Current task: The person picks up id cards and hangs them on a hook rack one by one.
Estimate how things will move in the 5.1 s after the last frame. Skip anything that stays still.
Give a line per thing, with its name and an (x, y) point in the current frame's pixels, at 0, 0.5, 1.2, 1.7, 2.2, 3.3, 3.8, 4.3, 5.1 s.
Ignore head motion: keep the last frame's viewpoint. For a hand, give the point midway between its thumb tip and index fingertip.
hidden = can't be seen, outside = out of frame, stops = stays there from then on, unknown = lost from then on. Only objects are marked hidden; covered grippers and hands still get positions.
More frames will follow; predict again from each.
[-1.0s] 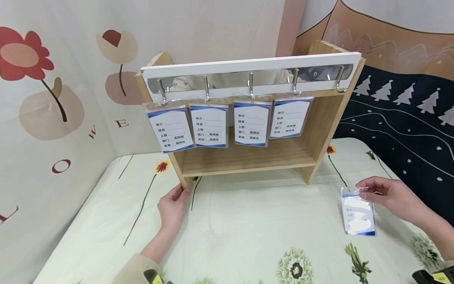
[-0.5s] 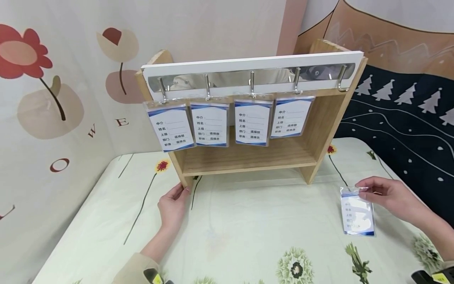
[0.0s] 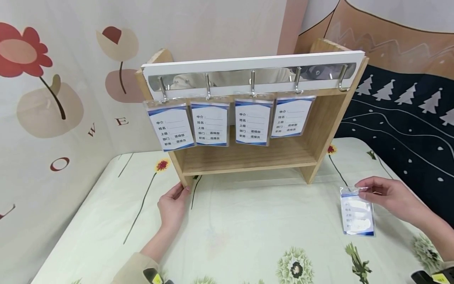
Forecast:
blue and white ID card in clear sleeve: (357, 212) (355, 213) (354, 209) (353, 204) (353, 195) (351, 158) (345, 136) (341, 125) (338, 120)
right hand: (353, 192) (353, 192) (353, 189) (354, 185) (355, 176) (360, 137) (358, 114) (357, 101) (352, 93)

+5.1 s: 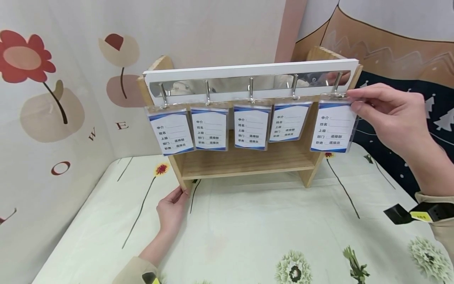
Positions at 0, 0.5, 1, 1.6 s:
blue and white ID card in clear sleeve: (334, 125) (338, 127) (330, 123) (326, 119)
right hand: (346, 99) (346, 98) (339, 97) (349, 108)

